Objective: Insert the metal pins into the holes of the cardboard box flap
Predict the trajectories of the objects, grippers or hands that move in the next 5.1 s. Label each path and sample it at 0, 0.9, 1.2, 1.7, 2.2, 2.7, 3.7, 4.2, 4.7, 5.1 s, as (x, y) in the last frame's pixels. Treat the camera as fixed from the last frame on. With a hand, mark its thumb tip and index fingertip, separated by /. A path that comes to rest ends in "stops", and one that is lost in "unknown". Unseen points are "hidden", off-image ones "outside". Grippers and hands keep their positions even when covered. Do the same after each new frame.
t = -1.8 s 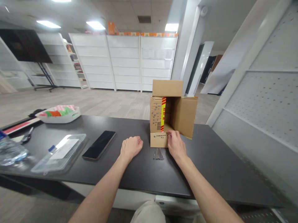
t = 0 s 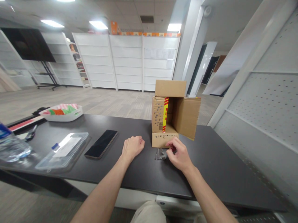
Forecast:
thin metal pin: (167, 146) (164, 151) (167, 151) (164, 153) (164, 155) (165, 156) hidden hidden hidden hidden
right hand: (171, 150)/(167, 148) (168, 154)/(164, 153) (171, 148)/(169, 150) (168, 152)/(165, 153) (169, 158)/(164, 155) (169, 161)/(163, 155) (163, 160)/(158, 155) (157, 159)/(156, 156) stops

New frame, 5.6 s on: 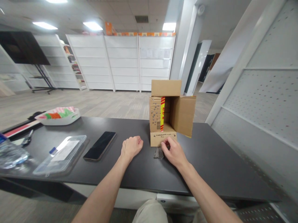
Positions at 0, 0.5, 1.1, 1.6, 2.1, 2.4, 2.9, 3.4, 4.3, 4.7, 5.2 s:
thin metal pin: (155, 153) (155, 153) hidden hidden hidden hidden (158, 144) (163, 136) (159, 136) (156, 136) (156, 136)
right hand: (163, 143)/(164, 145) (163, 145)/(163, 146) (154, 158)/(155, 152) (153, 159)/(152, 152) (153, 159)/(152, 151) (153, 156)/(153, 152) (160, 145)/(158, 145) (166, 137)/(163, 136) (162, 138)/(159, 136) (159, 138)/(157, 136) (158, 137)/(156, 136)

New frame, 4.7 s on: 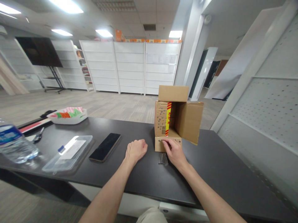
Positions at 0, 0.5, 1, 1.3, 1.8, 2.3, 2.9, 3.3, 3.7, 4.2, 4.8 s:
thin metal pin: (160, 159) (160, 159) (160, 159) (160, 159) (160, 159) (160, 157) (160, 156) (160, 155) (167, 141) (167, 137) (164, 138)
right hand: (164, 142)/(162, 141) (163, 142)/(161, 141) (163, 141)/(162, 141) (167, 144)/(162, 142) (164, 158)/(162, 153) (159, 164)/(159, 156) (158, 162)/(157, 158) (161, 155)/(160, 155) (170, 142)/(166, 143) (170, 137)/(167, 137) (168, 138)/(165, 138)

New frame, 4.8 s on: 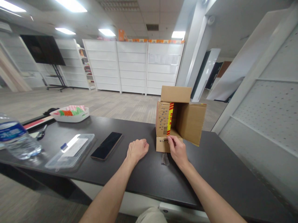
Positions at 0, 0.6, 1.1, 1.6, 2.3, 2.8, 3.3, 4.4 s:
thin metal pin: (162, 159) (162, 159) (162, 159) hidden hidden (158, 157) (159, 155) (169, 141)
right hand: (169, 139)/(166, 138) (166, 141)/(164, 141) (167, 148)/(165, 149) (166, 154)/(163, 156) (163, 160)/(160, 157) (164, 161)/(160, 162) (162, 155)/(161, 156) (170, 142)/(172, 142)

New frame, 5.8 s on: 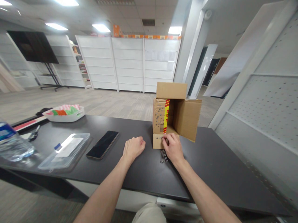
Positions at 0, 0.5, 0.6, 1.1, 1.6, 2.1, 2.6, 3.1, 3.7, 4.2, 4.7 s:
thin metal pin: (161, 157) (161, 157) (161, 157) (159, 157) (157, 156) (156, 156) (155, 157) (157, 152) (167, 138) (166, 137) (164, 136)
right hand: (164, 139)/(163, 138) (165, 140)/(162, 139) (165, 141)/(163, 139) (165, 151)/(160, 148) (163, 155)/(158, 152) (162, 154)/(159, 153) (160, 157)/(156, 158) (160, 151)/(159, 152) (168, 138)/(170, 139) (166, 138)/(169, 139) (166, 138)/(165, 136)

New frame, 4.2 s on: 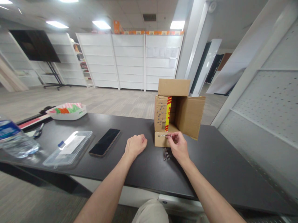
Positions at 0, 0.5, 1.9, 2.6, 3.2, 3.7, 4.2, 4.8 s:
thin metal pin: (164, 155) (164, 155) (164, 155) (164, 155) (160, 154) (158, 154) (157, 152) (160, 154)
right hand: (168, 136)/(171, 137) (168, 136)/(166, 134) (167, 137)/(166, 137) (169, 148)/(165, 146) (163, 151)/(162, 149) (163, 154)/(158, 153) (161, 152)/(159, 153) (165, 143)/(164, 142)

